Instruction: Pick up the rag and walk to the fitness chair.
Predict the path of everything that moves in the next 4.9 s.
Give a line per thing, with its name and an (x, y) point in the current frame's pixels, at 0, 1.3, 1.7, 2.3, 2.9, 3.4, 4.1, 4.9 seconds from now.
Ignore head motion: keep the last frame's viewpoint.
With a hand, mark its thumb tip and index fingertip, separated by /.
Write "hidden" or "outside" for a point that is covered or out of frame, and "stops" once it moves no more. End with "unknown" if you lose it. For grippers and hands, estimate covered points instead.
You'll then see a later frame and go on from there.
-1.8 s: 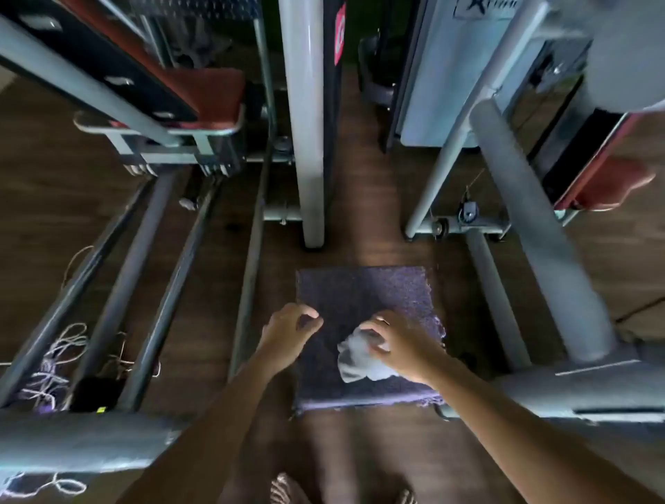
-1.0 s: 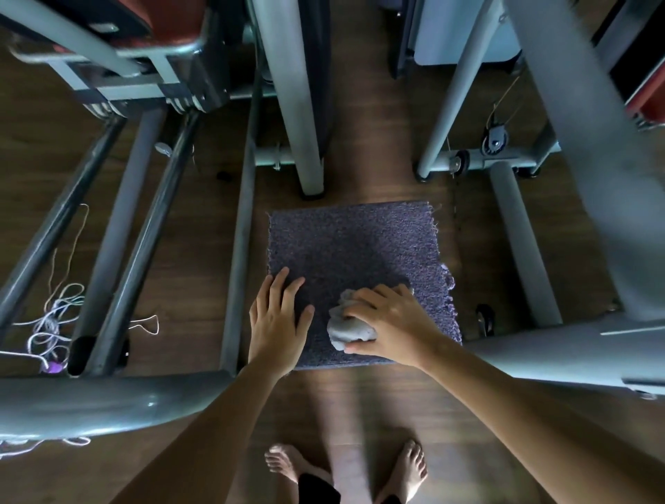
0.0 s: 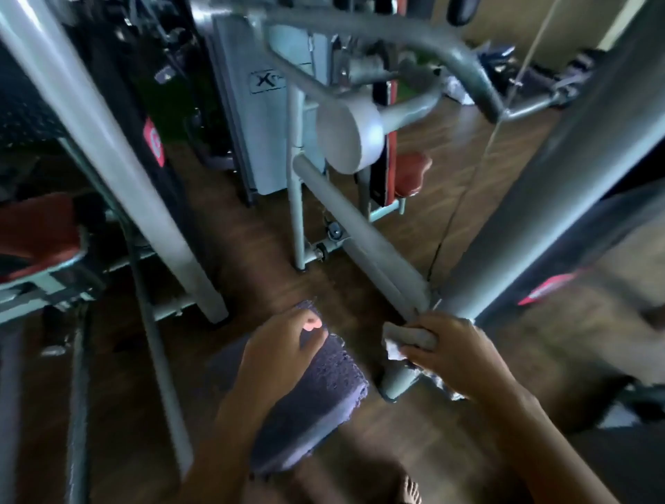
grey cleaning rag: (410, 342) outside outside outside outside outside (593, 45) (474, 55)
left hand: (324, 326)/(321, 322) outside outside outside outside outside/(660, 82) (578, 68)/(570, 71) (477, 76)/(470, 81)
right hand: (401, 348)/(405, 337) outside outside outside outside outside (590, 50)/(582, 53) (472, 63)/(469, 60)

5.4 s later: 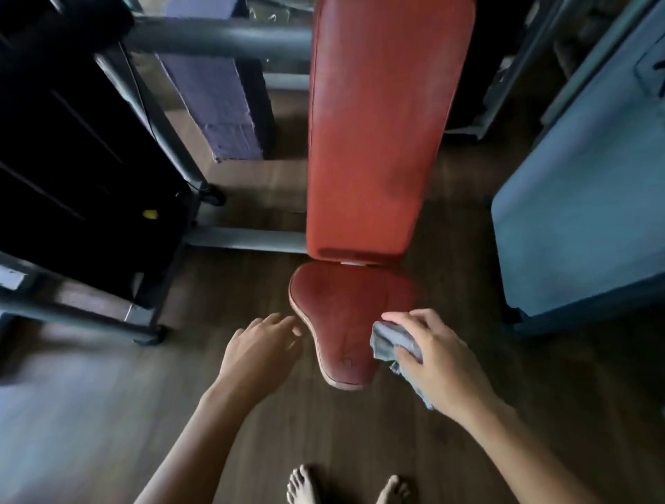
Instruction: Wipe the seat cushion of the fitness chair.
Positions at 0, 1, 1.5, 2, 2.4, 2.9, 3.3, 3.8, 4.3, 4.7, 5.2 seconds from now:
grey cleaning rag: (396, 344) (346, 331) (335, 348) (344, 359) (387, 295) (385, 295) (370, 303) (363, 320) (369, 335) (362, 397) (345, 405)
left hand: (301, 333)/(304, 328) (305, 335)/(314, 324) (303, 333)/(312, 320) (306, 336)/(314, 324) (319, 330)/(319, 322) (329, 327)/(323, 321) (324, 327)/(326, 323) (331, 328)/(332, 329) (336, 334)/(333, 334) (335, 352)/(338, 333) (328, 345)/(335, 338)
right hand: (395, 348)/(380, 315) (343, 333)/(342, 326) (333, 351)/(332, 344) (334, 366)/(339, 360) (381, 295)/(384, 292) (381, 294)/(381, 289) (363, 307)/(362, 299) (352, 320)/(359, 315) (357, 334)/(359, 322) (355, 398)/(360, 381) (338, 397)/(342, 394)

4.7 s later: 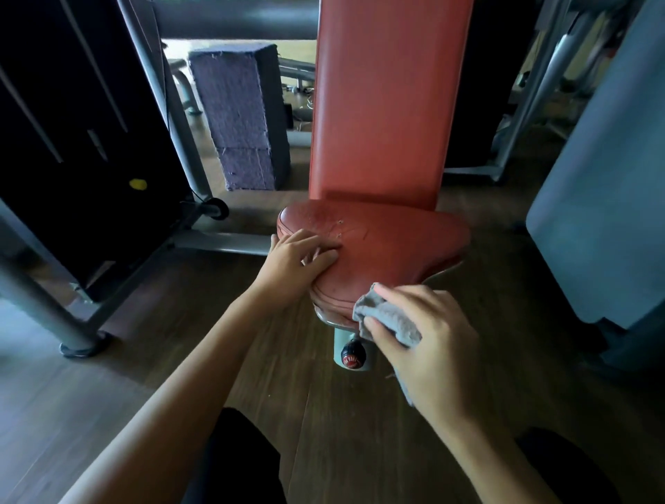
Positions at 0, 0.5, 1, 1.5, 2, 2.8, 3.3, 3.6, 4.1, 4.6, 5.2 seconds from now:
grey cleaning rag: (387, 317) (352, 346) (334, 334) (352, 336) (383, 339) (409, 354) (441, 350) (445, 312) (427, 316) (438, 304) (414, 337)
left hand: (338, 246)/(344, 241) (328, 252)/(339, 245) (324, 253)/(337, 244) (324, 255)/(337, 247) (322, 252)/(336, 247) (325, 255)/(340, 252) (345, 261)/(352, 259) (372, 270)/(363, 268) (368, 271)/(373, 262) (368, 268)/(376, 258) (370, 266)/(376, 259)
right hand: (372, 315)/(382, 285) (340, 327)/(348, 322) (323, 315)/(328, 310) (337, 319)/(342, 316) (366, 319)/(376, 314) (396, 335)/(404, 325) (430, 330)/(434, 317) (435, 298)/(434, 285) (413, 300)/(413, 291) (422, 289)/(426, 283) (397, 319)/(396, 315)

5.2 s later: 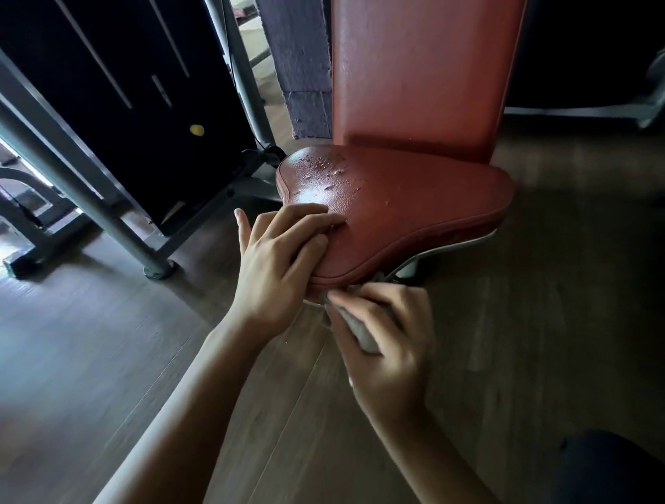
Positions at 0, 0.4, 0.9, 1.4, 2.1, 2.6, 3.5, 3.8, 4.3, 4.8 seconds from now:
grey cleaning rag: (357, 322) (385, 309) (484, 266) (473, 245) (446, 263) (449, 267) (502, 251) (491, 252) (484, 256) (503, 250)
left hand: (319, 226)/(343, 218) (316, 229)/(342, 217) (340, 225)/(354, 215) (379, 221)/(391, 204) (377, 222)/(389, 203) (422, 212)/(424, 195) (422, 208)/(426, 190) (421, 208)/(425, 190) (426, 208)/(426, 192) (429, 207)/(434, 187)
right hand: (339, 296)/(341, 291) (375, 280)/(374, 274) (470, 247)/(478, 234) (467, 221)/(472, 211) (437, 238)/(440, 230) (441, 252)/(440, 246) (501, 229)/(498, 224) (490, 231)/(488, 226) (481, 235)/(479, 230) (513, 212)/(518, 202)

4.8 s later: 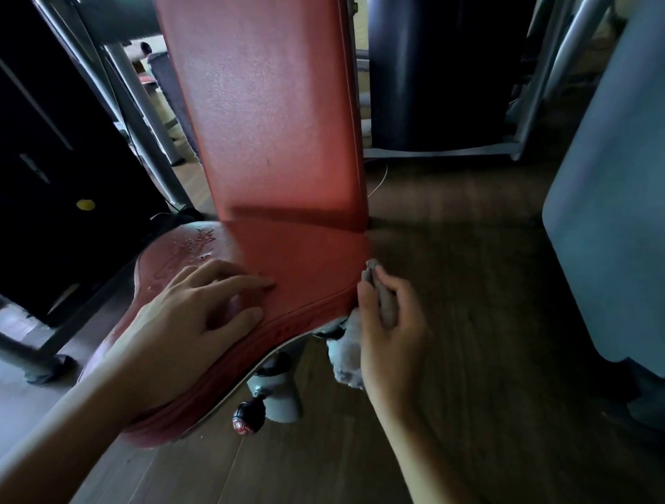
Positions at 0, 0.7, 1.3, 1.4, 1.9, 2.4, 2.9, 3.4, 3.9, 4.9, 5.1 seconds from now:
grey cleaning rag: (364, 327) (361, 315) (334, 240) (306, 254) (305, 248) (312, 246) (343, 222) (338, 225) (323, 225) (275, 222) (261, 221)
left hand: (258, 308)/(277, 276) (255, 312)/(276, 278) (237, 297)/(254, 284) (221, 291)/(237, 285) (222, 292)/(229, 285) (198, 279)/(220, 280) (202, 274)/(220, 276) (203, 275)/(221, 277) (206, 278)/(221, 277) (198, 273)/(213, 278) (200, 277)/(214, 278)
right hand: (366, 287)/(371, 275) (369, 266)/(367, 254) (315, 234)/(310, 221) (283, 250)/(288, 236) (288, 243)/(290, 239) (308, 263)/(300, 237) (326, 220)/(312, 217) (313, 225)/(309, 230) (301, 219)/(314, 236) (250, 212)/(265, 220) (246, 215)/(262, 219)

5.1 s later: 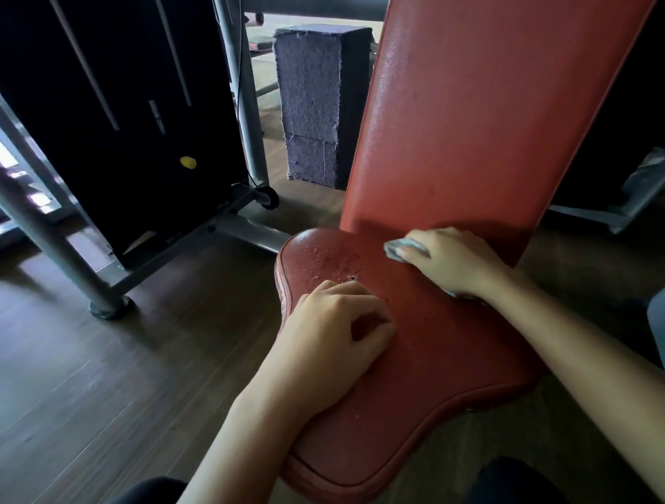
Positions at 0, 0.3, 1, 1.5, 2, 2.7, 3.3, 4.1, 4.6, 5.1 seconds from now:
grey cleaning rag: (409, 253) (397, 247) (412, 283) (452, 322) (390, 355) (378, 325) (352, 235) (353, 290) (338, 262) (341, 256)
left hand: (394, 322)/(397, 323) (395, 324)/(396, 322) (380, 308)/(387, 312) (441, 319)/(444, 273) (383, 355)/(406, 318) (388, 340)/(404, 312) (368, 237)/(374, 226) (358, 298)/(367, 282) (345, 282)/(351, 263) (349, 276)/(354, 258)
right hand: (401, 244)/(405, 248) (385, 236)/(389, 247) (430, 288)/(413, 265) (493, 275)/(471, 270) (460, 280)/(437, 274) (439, 275)/(424, 275) (423, 281)/(417, 270) stops

